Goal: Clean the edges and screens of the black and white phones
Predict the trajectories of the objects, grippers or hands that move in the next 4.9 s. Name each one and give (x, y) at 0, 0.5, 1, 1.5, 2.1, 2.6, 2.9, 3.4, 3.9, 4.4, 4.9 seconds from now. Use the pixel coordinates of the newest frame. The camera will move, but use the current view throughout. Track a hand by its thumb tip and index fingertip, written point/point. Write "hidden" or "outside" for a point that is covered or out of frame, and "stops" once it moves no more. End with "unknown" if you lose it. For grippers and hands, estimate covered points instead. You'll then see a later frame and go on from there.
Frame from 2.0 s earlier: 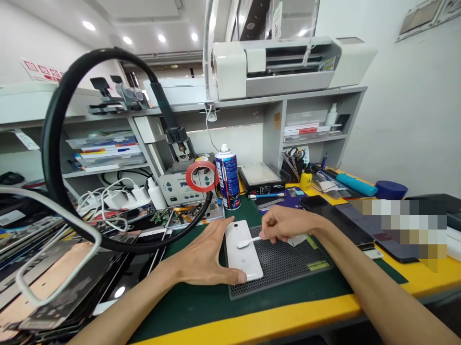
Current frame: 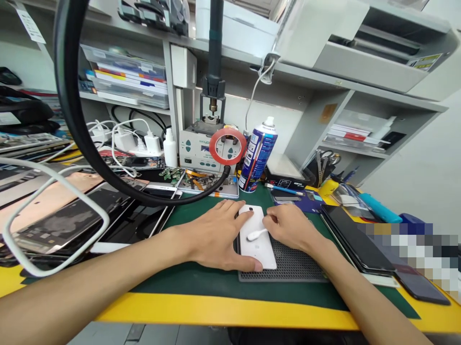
white cleaning brush: (261, 232) (262, 246) (258, 243) (257, 240) (259, 219) (260, 216) (257, 222) (258, 218) (263, 213) stops
right hand: (268, 218)/(279, 228) (268, 228)/(278, 234) (262, 223)/(273, 235) (260, 219)/(274, 232) (262, 204)/(279, 221) (265, 202)/(281, 220) (261, 207)/(276, 223) (262, 205)/(275, 221) (267, 200)/(278, 218) (273, 197)/(281, 217) (270, 198)/(287, 217)

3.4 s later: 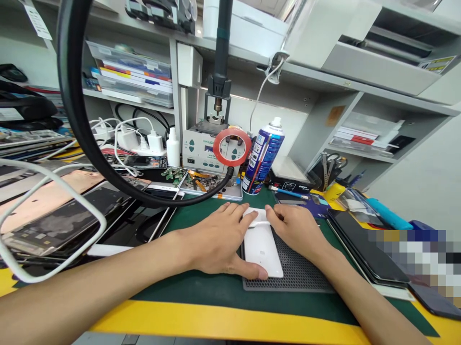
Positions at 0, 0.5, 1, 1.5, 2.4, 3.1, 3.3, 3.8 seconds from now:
white cleaning brush: (263, 222) (268, 216) (270, 217) (269, 214) (267, 211) (266, 210) (270, 220) (271, 219)
right hand: (266, 208)/(281, 225) (272, 203)/(283, 223) (278, 201)/(286, 221) (275, 201)/(293, 222) (279, 200)/(292, 218) (280, 202)/(293, 219) (275, 208)/(290, 223) (276, 207)/(292, 222)

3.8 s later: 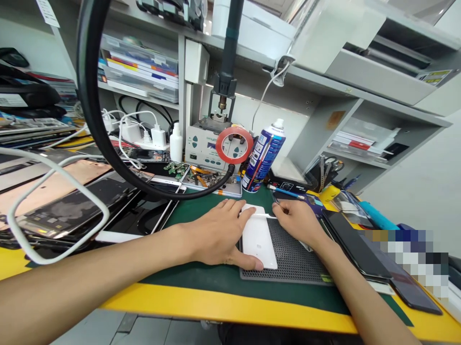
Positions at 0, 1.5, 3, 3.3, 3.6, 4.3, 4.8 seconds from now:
white cleaning brush: (269, 216) (270, 215) (279, 228) (281, 220) (278, 210) (273, 228) (273, 237)
right hand: (273, 204)/(288, 219) (285, 208)/(295, 220) (291, 215)/(304, 220) (293, 211)/(305, 219) (293, 204)/(303, 217) (277, 214)/(299, 222) (275, 217)/(298, 223)

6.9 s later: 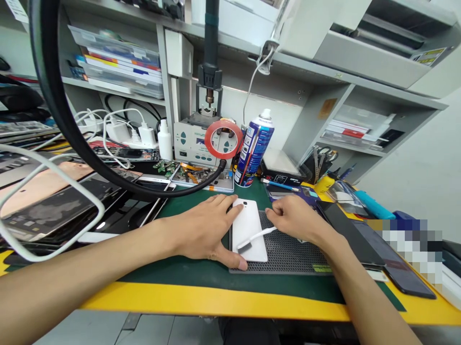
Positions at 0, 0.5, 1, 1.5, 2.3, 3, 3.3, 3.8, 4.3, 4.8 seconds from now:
white cleaning brush: (259, 235) (256, 223) (257, 223) (267, 213) (260, 226) (258, 212) (258, 229) (258, 222) (257, 217) (261, 218)
right hand: (267, 209)/(288, 218) (263, 203)/(285, 216) (271, 224)/(274, 225) (273, 202)/(292, 219) (266, 200)/(291, 213) (271, 192)/(291, 209) (266, 199)/(288, 214) (269, 196)/(289, 211) stops

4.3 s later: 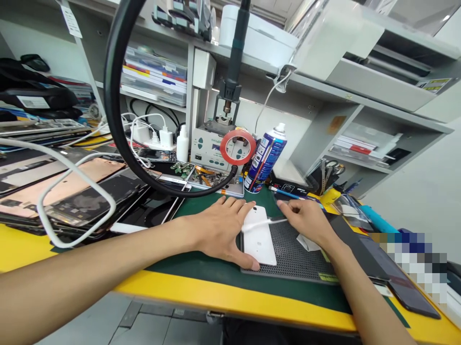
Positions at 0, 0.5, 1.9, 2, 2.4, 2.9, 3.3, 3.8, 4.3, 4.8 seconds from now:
white cleaning brush: (266, 222) (269, 224) (269, 223) (269, 222) (267, 214) (276, 240) (269, 238) (278, 241) (275, 216) (274, 209)
white phone: (259, 237) (258, 237) (258, 238) (258, 237) (253, 232) stops
left hand: (260, 275)/(258, 205) (260, 274)/(257, 206) (259, 274)/(261, 203) (259, 273)/(260, 203) (252, 268)/(254, 203) stops
right hand: (279, 203)/(298, 219) (279, 204)/(298, 219) (281, 206)/(302, 219) (281, 206)/(302, 219) (279, 204)/(297, 222) (279, 221)/(300, 231) (273, 215)/(296, 225) (278, 218)/(300, 224) (287, 203)/(306, 218) (291, 202)/(307, 218)

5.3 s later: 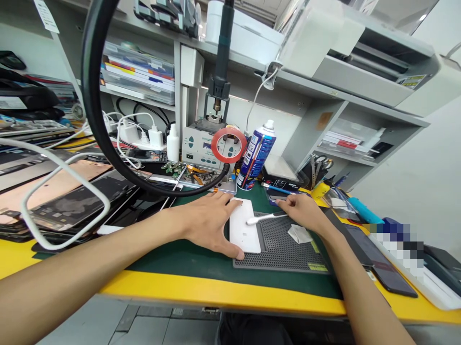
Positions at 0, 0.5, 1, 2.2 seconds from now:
white cleaning brush: (267, 217) (259, 228) (256, 230) (252, 213)
right hand: (276, 201)/(292, 213) (267, 204)/(287, 216) (265, 204)/(285, 217) (261, 202)/(280, 216)

